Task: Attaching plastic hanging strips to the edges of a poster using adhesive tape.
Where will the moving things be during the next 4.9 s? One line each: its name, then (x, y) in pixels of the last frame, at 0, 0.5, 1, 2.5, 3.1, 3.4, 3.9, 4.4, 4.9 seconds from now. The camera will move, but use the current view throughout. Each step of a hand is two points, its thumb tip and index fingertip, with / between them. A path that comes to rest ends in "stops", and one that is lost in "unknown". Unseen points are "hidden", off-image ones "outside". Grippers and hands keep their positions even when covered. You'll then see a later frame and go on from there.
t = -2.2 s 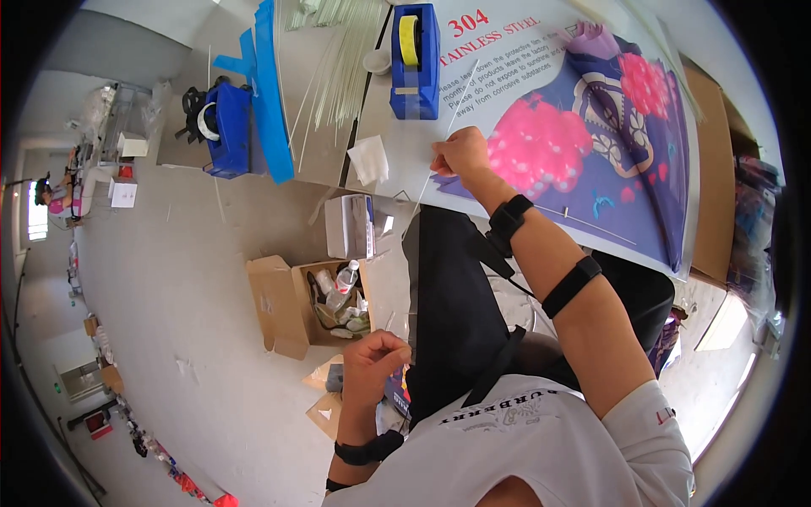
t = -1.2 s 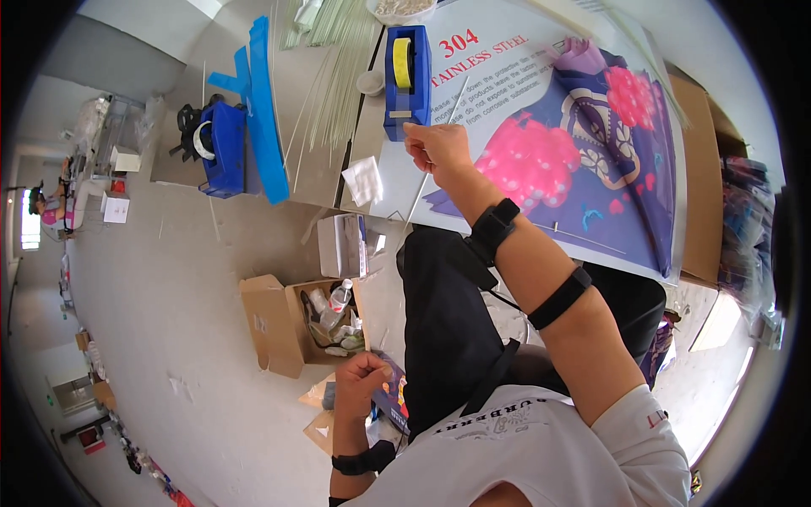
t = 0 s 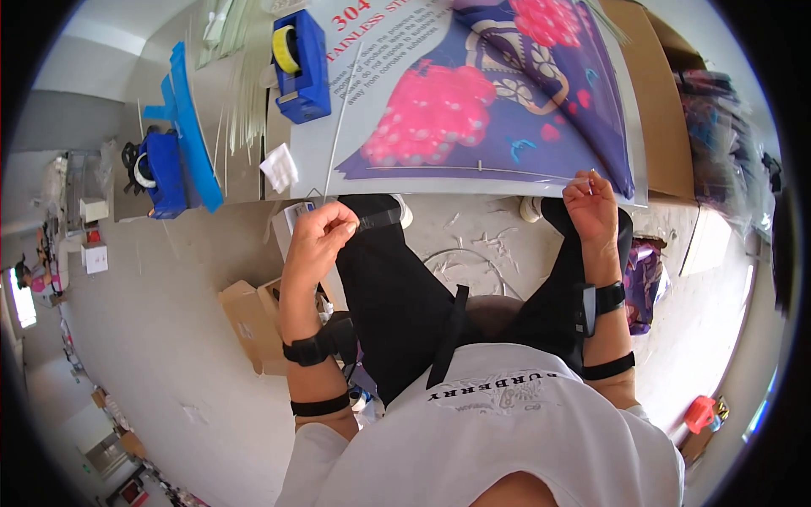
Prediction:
long strip of clear tape: (469, 199) (477, 178) (470, 179) (473, 173) (467, 169) (472, 170) stops
left hand: (351, 226)/(352, 228) (353, 178)/(350, 170) (341, 178)/(337, 181) (353, 173)/(346, 161) (348, 172)/(334, 160) stops
right hand: (595, 174)/(592, 172) (590, 183)/(591, 183) (573, 190)/(571, 193) (577, 174)/(579, 176) stops

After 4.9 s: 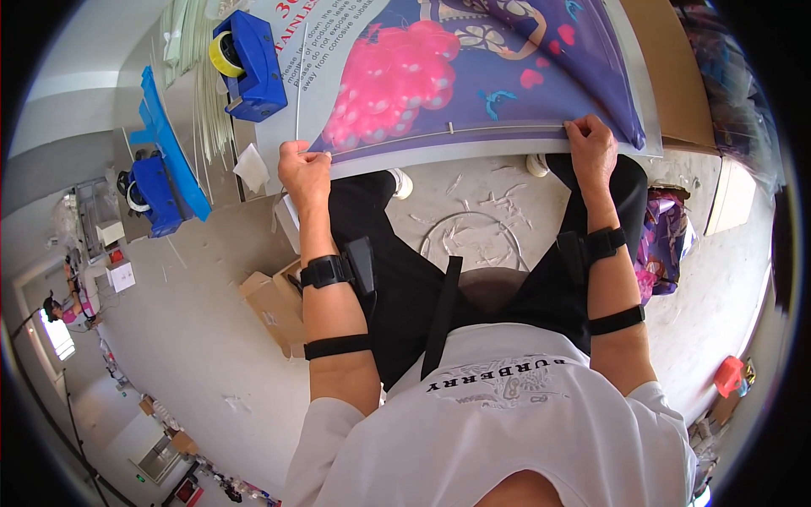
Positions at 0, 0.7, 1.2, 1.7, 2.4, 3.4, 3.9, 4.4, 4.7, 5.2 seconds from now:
short piece of clear tape: hidden hidden hidden hidden hidden hidden hidden hidden (246, 108) (228, 105)
left hand: (324, 155)/(305, 144) (325, 156)/(309, 143) (322, 152)/(307, 140) (329, 154)/(306, 146) (331, 155)/(315, 142) (357, 175)/(320, 152) (237, 97)/(238, 94) (236, 99)/(237, 101) (240, 111)/(242, 113) (234, 113)/(224, 116)

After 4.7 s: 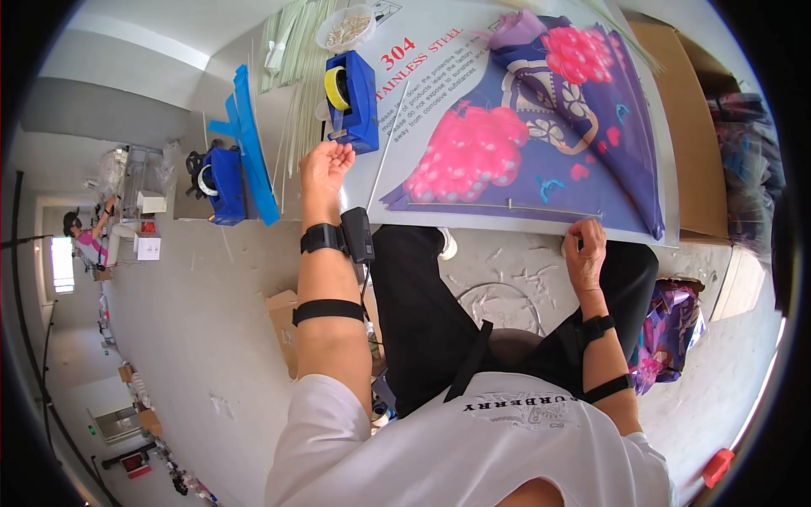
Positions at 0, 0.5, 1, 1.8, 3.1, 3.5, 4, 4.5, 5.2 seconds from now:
short piece of clear tape: (337, 139) (321, 132) (313, 121) (352, 172) (524, 207) (513, 207) (509, 206) hidden hidden
left hand: (332, 141)/(333, 143) (326, 141)/(313, 140) (324, 128)/(311, 120) (344, 161)/(339, 164) (488, 194)/(496, 193) (492, 194)/(498, 193) (486, 178)/(481, 172) (481, 197)/(488, 200) (481, 200)/(490, 205)
right hand: (573, 235)/(576, 235) (572, 234)/(576, 234) (571, 235)/(574, 234) (569, 234)/(574, 232) (542, 209)/(547, 203) (525, 214)/(537, 205) (521, 208)/(537, 204) (519, 200)/(536, 202) (510, 209)/(535, 202)

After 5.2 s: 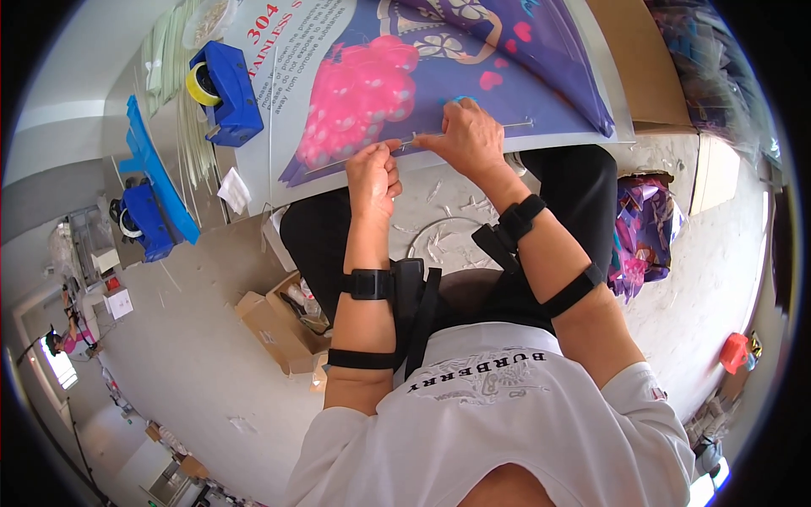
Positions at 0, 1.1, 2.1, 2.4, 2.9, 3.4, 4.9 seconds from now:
purple poster with pink balloons: (424, 89) (424, 89) (425, 86) (423, 78) (464, 6) outside hidden
thin white plastic rod with clip: (414, 139) (414, 139) (417, 135) (410, 121) outside hidden hidden
left hand: (386, 143)/(399, 145) (410, 175)/(400, 133) (305, 153)/(300, 153) (281, 132)/(283, 139) (362, 151)/(350, 140) (354, 155)/(345, 142) (376, 145)/(375, 141)
right hand: (423, 143)/(450, 127) (440, 166)/(428, 129) (501, 157)/(499, 113) (500, 125)/(503, 114) (527, 62)/(536, 64) (580, 48)/(584, 52) (474, 126)/(475, 120)

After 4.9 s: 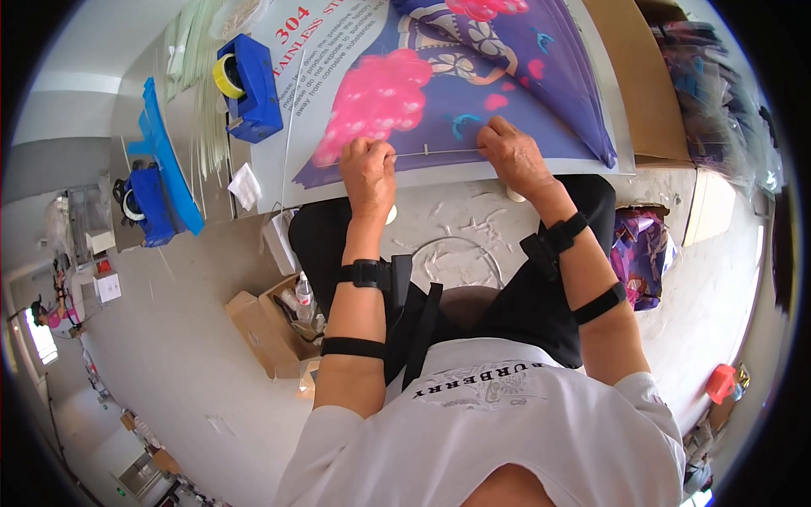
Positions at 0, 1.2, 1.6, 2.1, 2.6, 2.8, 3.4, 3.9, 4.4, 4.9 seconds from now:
left hand: (391, 158)/(391, 154) (381, 157)/(384, 151) (382, 157)/(384, 153) (382, 156)/(381, 151) (381, 157)/(381, 151) (381, 156)/(383, 151) (404, 155)/(406, 151) (412, 154)/(414, 150) (413, 154)/(415, 150) (249, 150)/(248, 150)
right hand: (486, 149)/(488, 144) (441, 148)/(442, 147) (443, 147)/(441, 145) (443, 149)/(439, 143) (424, 153)/(425, 142) (445, 150)/(445, 145) (446, 148)/(447, 145) (445, 149)/(447, 146) (444, 149)/(447, 145) (451, 153)/(454, 147)

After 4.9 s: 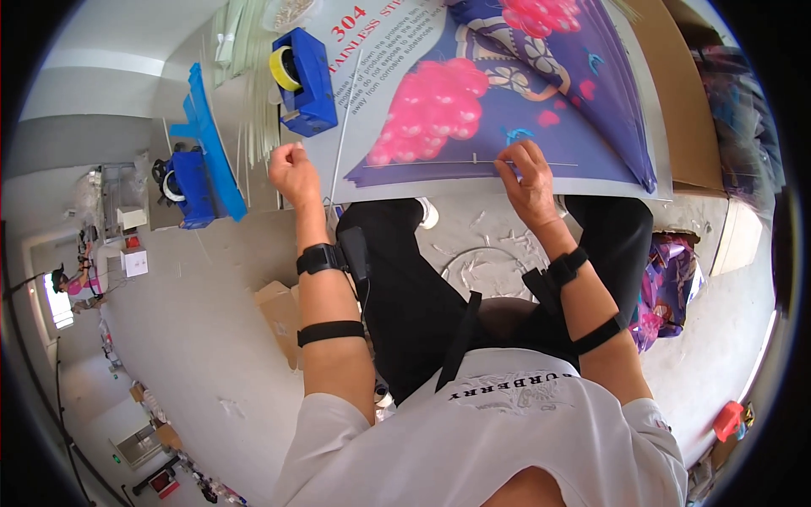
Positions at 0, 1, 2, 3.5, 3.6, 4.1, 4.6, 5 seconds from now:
thin white plastic rod: (343, 127) (367, 226) (334, 232) (271, 168) stops
long strip of clear tape: hidden hidden hidden (335, 230) (334, 231) (334, 236) (339, 231) (350, 222)
left hand: (299, 144)/(298, 144) (375, 234)/(376, 240) (301, 163)/(298, 166) (363, 351)/(361, 350) (360, 351)/(357, 351) (358, 353)/(356, 354) (362, 352)/(361, 353) (336, 336)/(336, 334)
right hand: (501, 165)/(505, 160) (367, 215)/(370, 221) (337, 221)/(341, 226) (309, 116)/(312, 118) (307, 118)/(311, 118) (316, 129)/(319, 134) (314, 129)/(318, 131) (380, 93)/(386, 91)

